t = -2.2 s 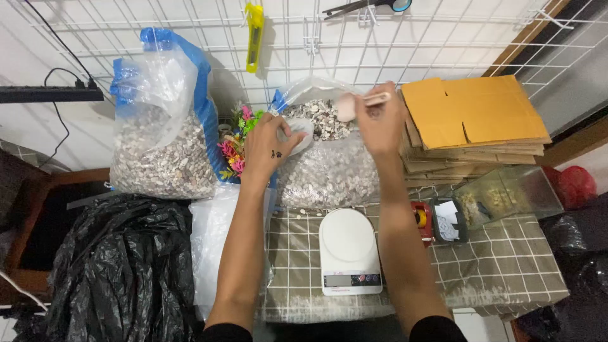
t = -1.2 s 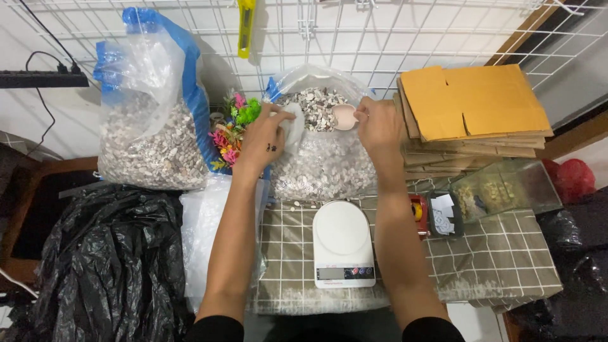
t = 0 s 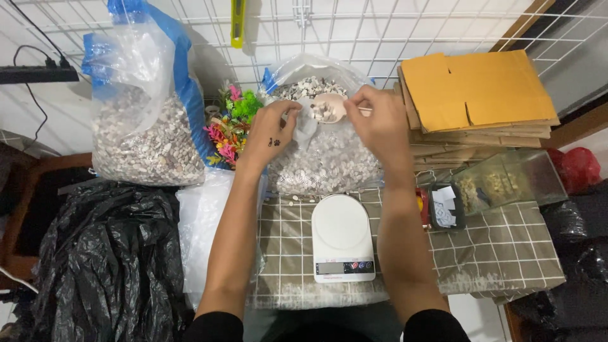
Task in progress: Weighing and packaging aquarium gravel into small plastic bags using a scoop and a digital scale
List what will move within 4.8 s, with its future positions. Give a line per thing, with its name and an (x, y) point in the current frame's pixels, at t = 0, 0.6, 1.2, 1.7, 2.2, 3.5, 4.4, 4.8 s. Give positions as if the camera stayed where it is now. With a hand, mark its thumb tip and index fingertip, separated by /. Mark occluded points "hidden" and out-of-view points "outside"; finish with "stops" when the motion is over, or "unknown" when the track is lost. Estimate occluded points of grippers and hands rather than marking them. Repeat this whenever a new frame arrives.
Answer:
pale pink plastic scoop: (332, 108) (319, 107) (358, 100) (349, 101) (354, 96) (318, 110) (358, 113) (345, 109)
left hand: (295, 110)/(303, 108) (300, 108)/(304, 105) (281, 115)/(289, 122) (283, 115)/(298, 115) (292, 116)/(308, 109) (291, 115)/(302, 107) (282, 121)/(294, 113) (281, 121)/(290, 117)
right hand: (342, 100)/(345, 106) (327, 106)/(331, 108) (368, 94)/(374, 97) (359, 108)/(365, 106) (365, 97)/(369, 103) (327, 112)/(333, 116) (368, 105)/(375, 108) (352, 107)/(360, 109)

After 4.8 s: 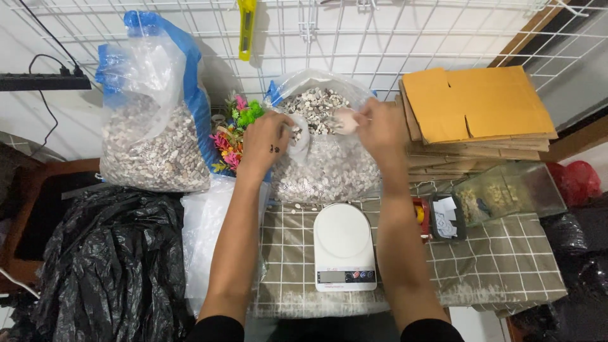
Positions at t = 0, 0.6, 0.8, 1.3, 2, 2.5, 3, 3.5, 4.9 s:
pale pink plastic scoop: (348, 120) (333, 112) (344, 112) (317, 124) (321, 114) (331, 107) (295, 121) (327, 112) (323, 120)
small clear plastic bag with rolled rim: (298, 137) (301, 137) (300, 133) (304, 139) (302, 133) (293, 141) (288, 147) (289, 145) (301, 131)
left hand: (285, 130)/(294, 126) (291, 134)/(301, 120) (289, 131)/(299, 119) (293, 132)/(301, 118) (291, 132)/(298, 118) (278, 141)/(295, 133) (273, 143)/(290, 141) (285, 141)/(292, 138) (314, 141)/(301, 114)
right hand: (354, 118)/(363, 119) (338, 118)/(346, 117) (354, 114)/(361, 116) (330, 126)/(336, 126) (328, 120)/(339, 118) (342, 114)/(352, 111) (305, 125)/(314, 130) (337, 117)/(345, 119) (338, 125)/(339, 119)

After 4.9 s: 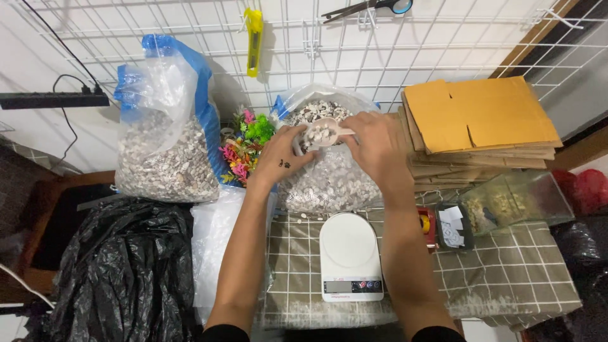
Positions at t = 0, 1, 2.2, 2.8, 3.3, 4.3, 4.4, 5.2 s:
pale pink plastic scoop: (327, 132) (336, 120) (345, 123) (344, 128) (311, 135) (319, 106) (318, 107) (345, 100)
small clear plastic bag with rolled rim: (306, 143) (304, 142) (305, 149) (305, 143) (298, 147) (293, 145) stops
left hand: (318, 153)/(305, 127) (314, 163)/(300, 144) (298, 147)/(308, 138) (296, 140)/(306, 128) (287, 139)/(302, 127) (282, 143)/(292, 131) (287, 145)/(291, 133) (283, 133)/(288, 118)
right hand: (341, 137)/(342, 131) (350, 123)/(352, 118) (351, 127)/(354, 131) (351, 133)/(360, 133) (317, 147)/(326, 139) (339, 119)/(325, 110) (338, 117)/(325, 109) (361, 112)/(350, 102)

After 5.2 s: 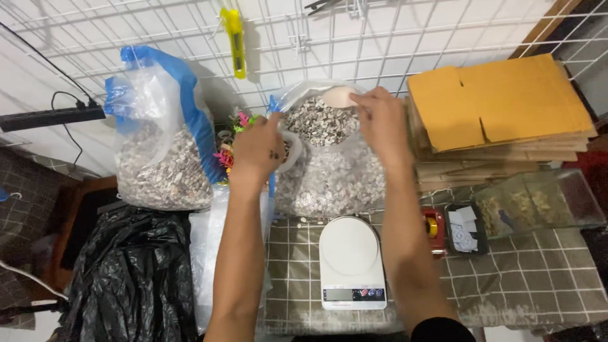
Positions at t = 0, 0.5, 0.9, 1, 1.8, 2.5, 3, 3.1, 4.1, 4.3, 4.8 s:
pale pink plastic scoop: (341, 97) (338, 114) (345, 111) (343, 114) (347, 108) (311, 135) (308, 132) (325, 129) (342, 118) (347, 114) (313, 137)
left hand: (276, 138)/(281, 121) (250, 132)/(243, 126) (284, 127)/(284, 124) (283, 104)/(289, 94) (272, 144)/(271, 131) (286, 129)/(289, 135) (284, 132)/(288, 138) (282, 133)/(283, 138) (278, 134)/(294, 127) (269, 137)/(292, 124) (276, 139)/(293, 121)
right hand: (360, 108)/(347, 99) (356, 120)/(346, 113) (357, 108)/(354, 105) (357, 119)/(351, 114) (362, 111)/(368, 108) (321, 142)/(325, 137) (318, 137)/(318, 136) (332, 137)/(336, 134) (359, 117)/(359, 118) (363, 113)/(365, 115) (322, 134)/(322, 132)

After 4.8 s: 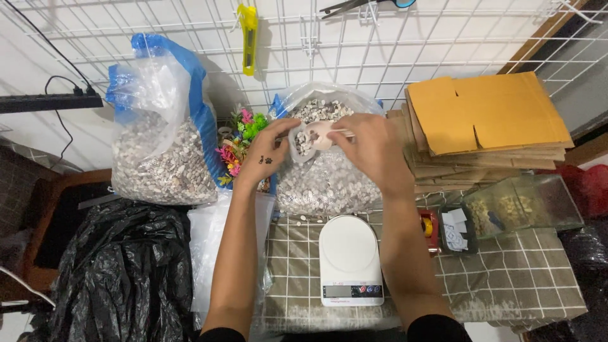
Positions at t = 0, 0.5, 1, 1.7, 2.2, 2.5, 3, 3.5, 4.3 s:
pale pink plastic scoop: (322, 135) (353, 121) (354, 120) (352, 118) (327, 136) (323, 133) (347, 120) (309, 119) (350, 117)
small clear plastic bag with rolled rim: (302, 143) (301, 144) (302, 141) (310, 141) (310, 144) (308, 141) (307, 145) (292, 161) (304, 147)
left hand: (283, 137)/(300, 119) (284, 133)/(298, 133) (310, 153)/(303, 152) (298, 134)/(306, 123) (293, 140)/(308, 121) (291, 143)/(298, 109) (298, 136)/(302, 118) (278, 148)/(287, 148) (294, 130)/(297, 138)
right hand: (331, 133)/(331, 131) (356, 121)/(367, 113) (367, 122)/(366, 119) (367, 121)/(369, 123) (341, 132)/(345, 136) (334, 135)/(337, 137) (352, 118)/(359, 112) (324, 129)/(313, 128) (359, 114)/(359, 112)

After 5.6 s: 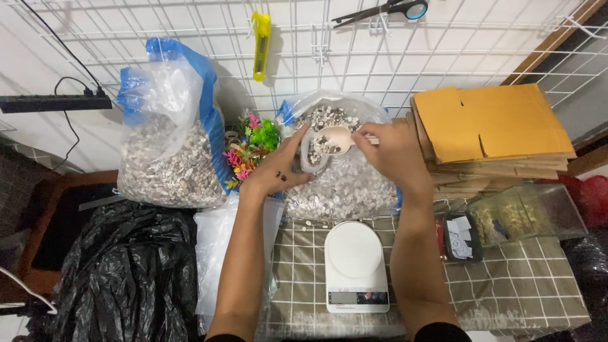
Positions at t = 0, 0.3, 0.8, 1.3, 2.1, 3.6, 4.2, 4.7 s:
pale pink plastic scoop: (338, 140) (329, 141) (335, 130) (360, 137) (345, 134) (358, 129) (347, 116) (346, 134)
left hand: (314, 179)/(312, 125) (318, 173)/(313, 120) (321, 172)/(319, 116) (319, 170)/(320, 149) (310, 136)/(318, 135) (309, 137)/(303, 123) (305, 142)/(306, 141) (304, 138)/(305, 133)
right hand: (350, 135)/(353, 140) (339, 139)/(340, 140) (344, 134)/(346, 130) (369, 129)/(381, 134) (362, 133)/(361, 140) (365, 122)/(375, 124) (362, 123)/(360, 119) (362, 128)/(360, 131)

